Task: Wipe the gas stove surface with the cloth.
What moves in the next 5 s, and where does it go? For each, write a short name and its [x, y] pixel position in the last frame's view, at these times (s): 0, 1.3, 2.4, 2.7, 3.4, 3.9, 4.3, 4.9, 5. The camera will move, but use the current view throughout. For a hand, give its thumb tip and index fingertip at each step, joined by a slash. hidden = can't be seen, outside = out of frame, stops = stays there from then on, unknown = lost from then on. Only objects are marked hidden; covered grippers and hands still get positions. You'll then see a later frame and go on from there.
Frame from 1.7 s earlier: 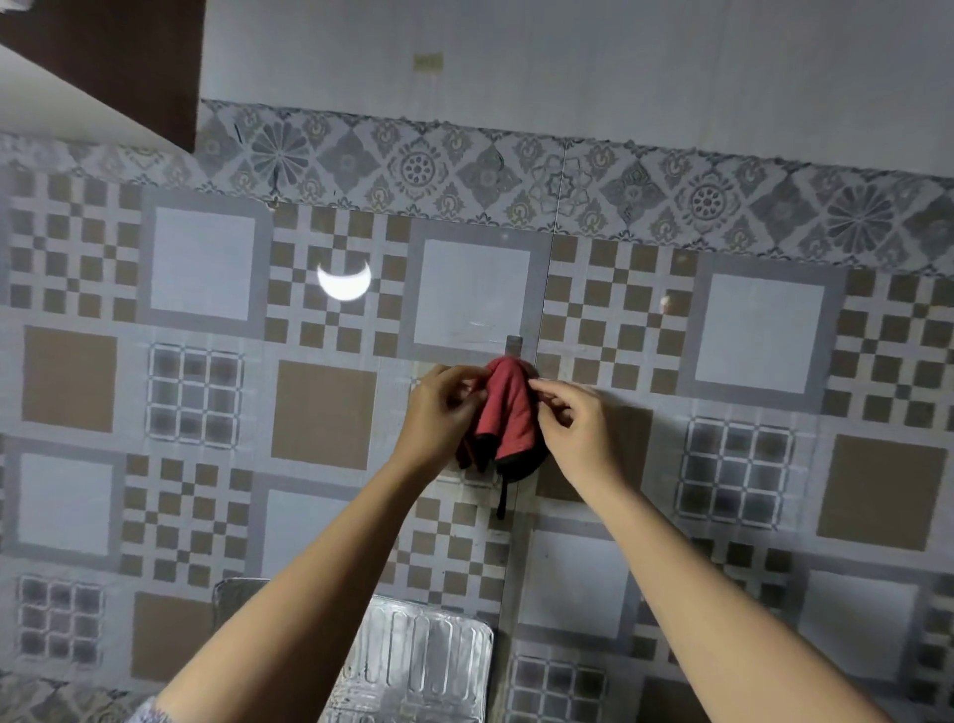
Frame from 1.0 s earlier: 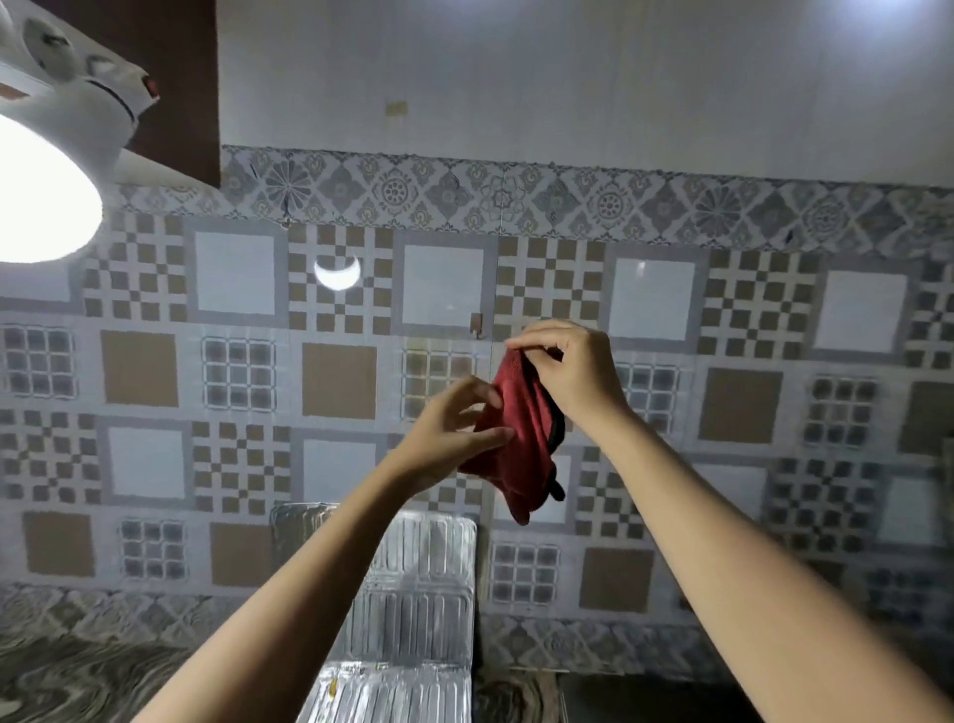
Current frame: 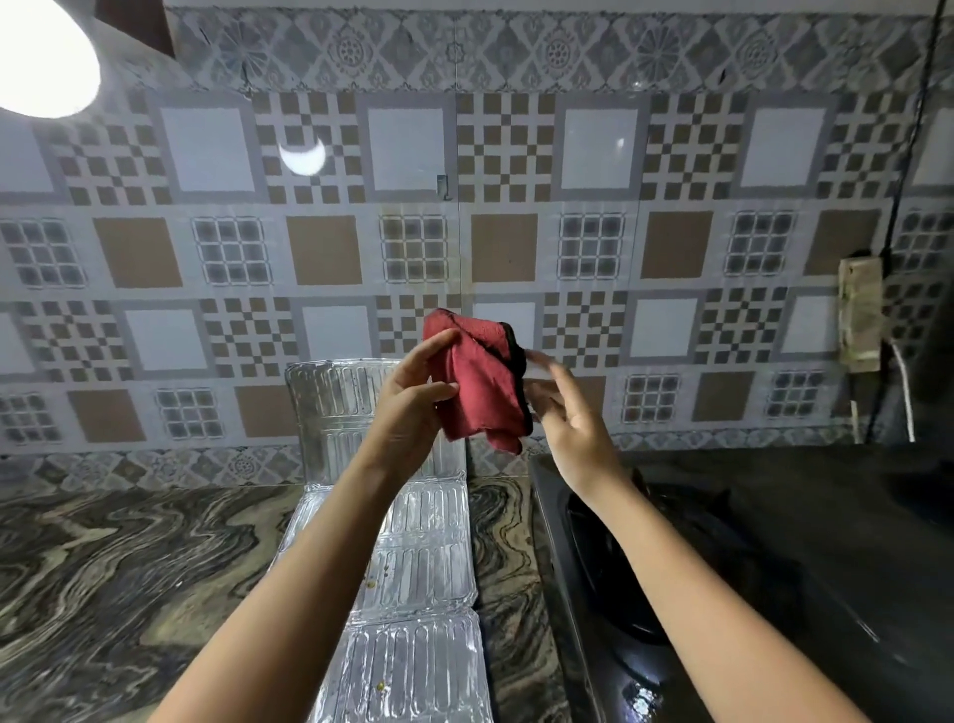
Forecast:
red cloth with black trim: [480, 379] [518, 441] [628, 447] [602, 473] [569, 480] [549, 475] [554, 474] [566, 468] [580, 466]
left hand: [458, 396]/[462, 340] [509, 425]/[514, 387] [605, 446]/[595, 425] [577, 468]/[569, 446] [560, 490]/[539, 468] [560, 489]/[536, 476] [548, 501]/[532, 474] [558, 480]/[541, 462] [556, 480]/[538, 462]
right hand: [528, 390]/[517, 349] [540, 425]/[533, 395] [630, 416]/[623, 408] [596, 444]/[588, 439] [541, 444]/[541, 435] [514, 445]/[523, 459] [531, 465]/[506, 451] [547, 456]/[528, 447] [562, 458]/[541, 442]

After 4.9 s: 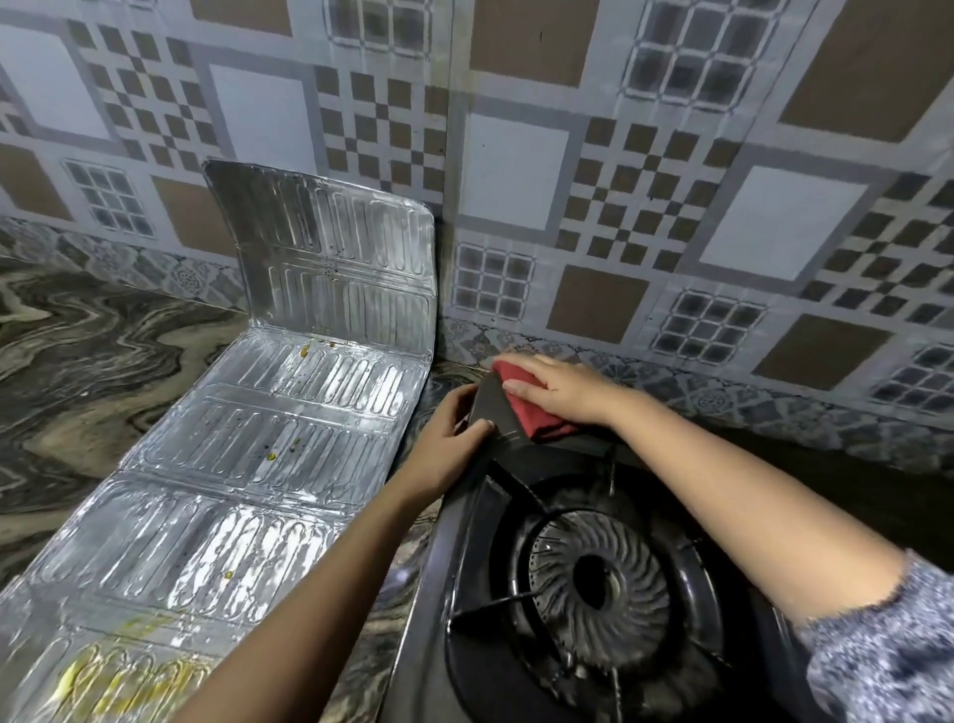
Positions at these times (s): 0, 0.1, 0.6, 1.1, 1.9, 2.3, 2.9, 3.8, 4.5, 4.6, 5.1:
red cloth with black trim: [534, 400] [552, 403] [623, 423] [715, 457] [945, 512] outside outside outside outside outside [942, 519]
left hand: [496, 425]/[492, 388] [499, 420]/[491, 385] [540, 404]/[525, 374] [643, 432]/[638, 401] [865, 488]/[840, 450] [944, 504]/[912, 470] outside [884, 493]/[850, 454] [872, 494]/[839, 446] [857, 494]/[828, 444] [782, 483]/[765, 435]
right hand: [503, 382]/[490, 358] [524, 390]/[508, 357] [597, 407]/[581, 374] [690, 433]/[669, 397] [914, 484]/[878, 443] outside outside outside outside outside [927, 520]/[898, 474]

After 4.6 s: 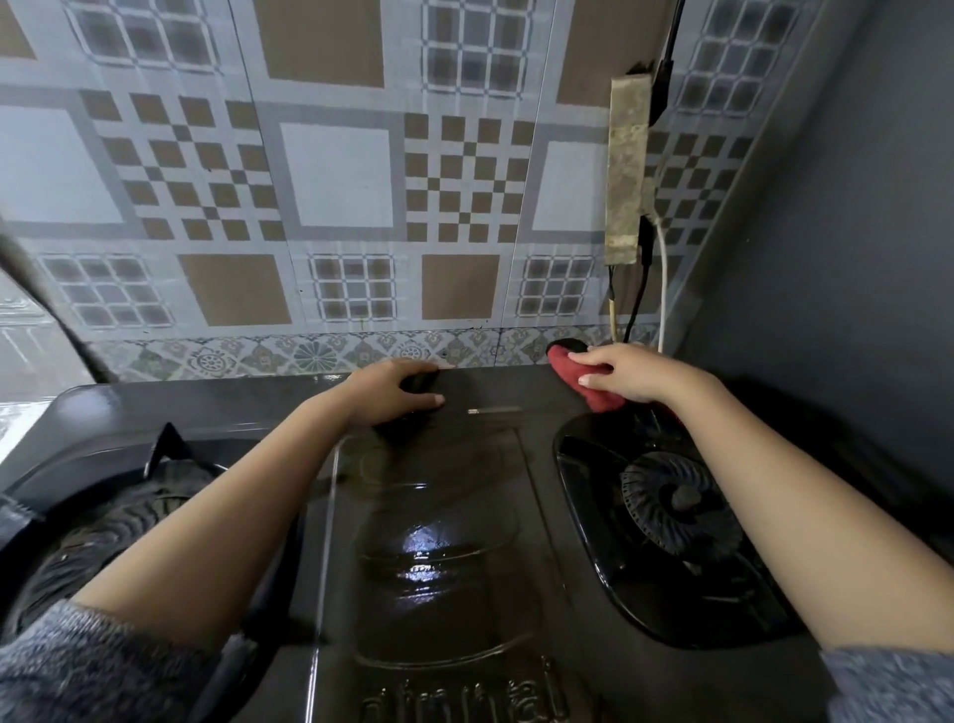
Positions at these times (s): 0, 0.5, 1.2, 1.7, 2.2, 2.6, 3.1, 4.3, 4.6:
red cloth with black trim: [593, 377] [510, 397] [401, 429] [444, 435] [478, 466] [422, 527] [500, 486] [354, 632] [453, 619]
left hand: [445, 398]/[439, 362] [374, 409]/[377, 370] [290, 423]/[309, 379] [334, 432]/[353, 386] [345, 449]/[376, 398] [345, 449]/[376, 399] [410, 463]/[436, 420] [374, 478]/[410, 437] [410, 498]/[443, 452]
right hand: [578, 378]/[564, 350] [496, 401]/[482, 370] [360, 437]/[345, 411] [431, 446]/[421, 415] [437, 453]/[446, 417] [394, 534]/[383, 486] [473, 472]/[481, 437] [340, 646]/[316, 591] [431, 626]/[423, 564]

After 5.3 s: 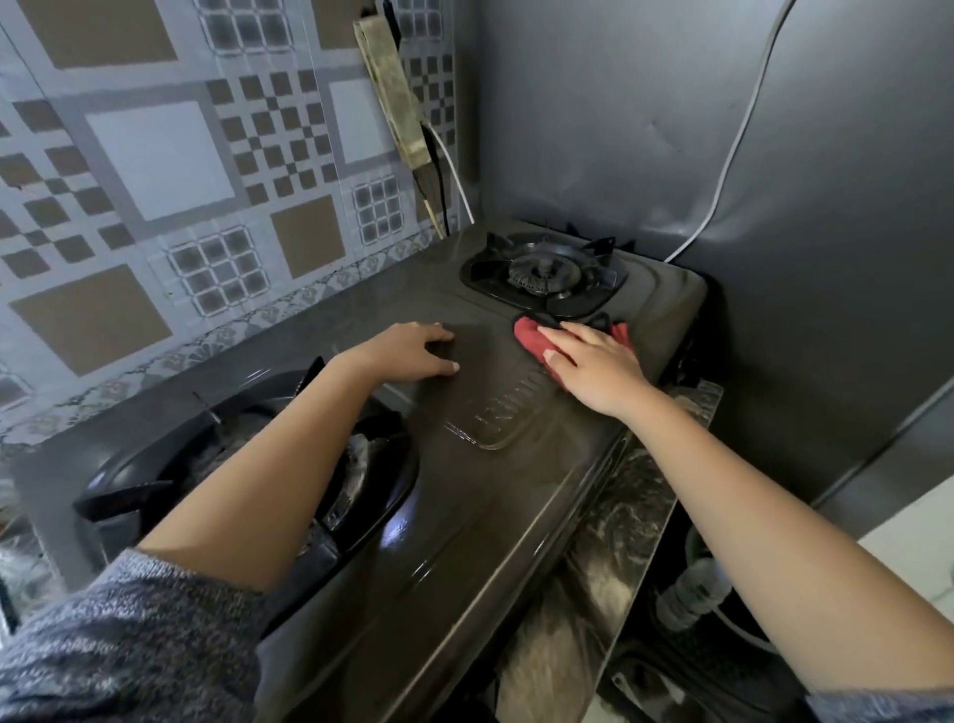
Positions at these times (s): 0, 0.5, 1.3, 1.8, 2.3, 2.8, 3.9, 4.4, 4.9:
red cloth with black trim: [569, 346] [532, 389] [491, 473] [579, 397] [644, 307] [632, 261] [682, 275] [659, 329] [633, 393]
left hand: [460, 364]/[455, 330] [448, 377]/[439, 343] [452, 375]/[432, 345] [499, 351]/[471, 327] [520, 324]/[483, 316] [519, 320]/[484, 309] [535, 355]/[499, 333] [553, 409]/[515, 384] [558, 480]/[489, 446]
right hand: [547, 347]/[539, 324] [508, 401]/[488, 372] [485, 497]/[450, 482] [582, 412]/[549, 400] [652, 313]/[618, 306] [643, 266]/[624, 252] [691, 272]/[682, 260] [661, 335]/[650, 311] [618, 424]/[595, 381]

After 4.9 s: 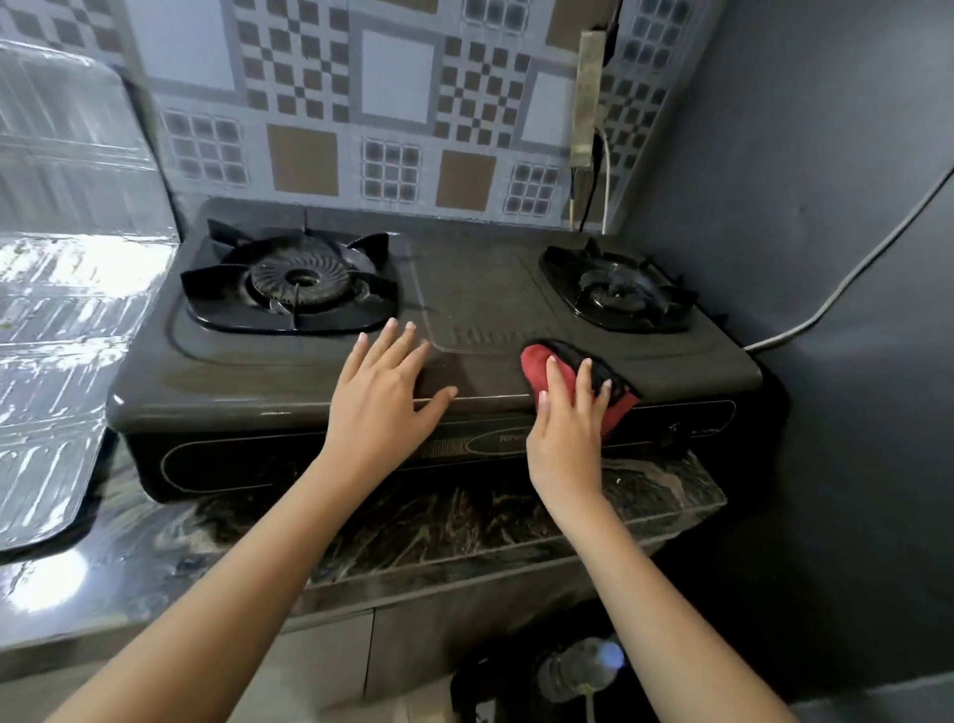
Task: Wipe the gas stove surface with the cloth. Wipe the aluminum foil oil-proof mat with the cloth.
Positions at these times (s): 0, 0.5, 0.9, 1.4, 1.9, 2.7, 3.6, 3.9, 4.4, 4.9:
red cloth with black trim: [572, 382] [493, 359] [378, 358] [215, 360] [148, 353] [322, 395] [536, 386] [584, 384] [431, 376] outside
left hand: [452, 382]/[427, 330] [358, 409]/[210, 352] [247, 435]/[58, 448] [202, 456]/[106, 435] [205, 461]/[115, 444] [207, 467]/[122, 457] [228, 462]/[131, 461] [227, 474]/[130, 459] [85, 540]/[57, 494] outside
right hand: [541, 393]/[551, 356] [469, 373]/[450, 341] [362, 381]/[330, 352] [195, 381]/[151, 353] [113, 379]/[76, 373] [328, 442]/[276, 430] [541, 418]/[503, 385] [579, 415]/[559, 375] [453, 409]/[441, 363] [24, 364]/outside

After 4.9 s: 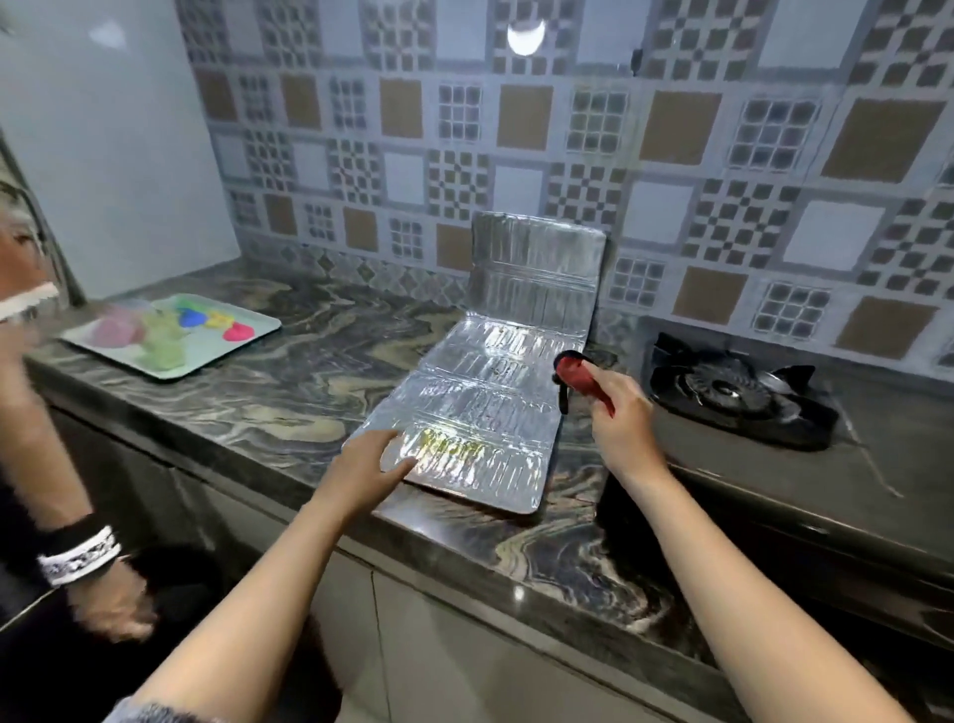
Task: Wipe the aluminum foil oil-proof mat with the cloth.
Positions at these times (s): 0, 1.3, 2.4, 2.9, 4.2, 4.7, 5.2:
red cloth with black trim: [578, 379] [508, 411] [478, 398] [419, 383] [455, 463] [411, 451] [425, 473]
left hand: [420, 457]/[402, 425] [390, 412]/[390, 398] [392, 411]/[391, 394] [392, 412]/[386, 396] [350, 458]/[360, 429] [321, 458]/[343, 438] [316, 458]/[341, 438]
right hand: [600, 402]/[586, 367] [510, 411]/[517, 393] [457, 389]/[469, 376] [404, 383]/[400, 368] [433, 451]/[456, 436] [387, 446]/[403, 425] [417, 471]/[423, 454]

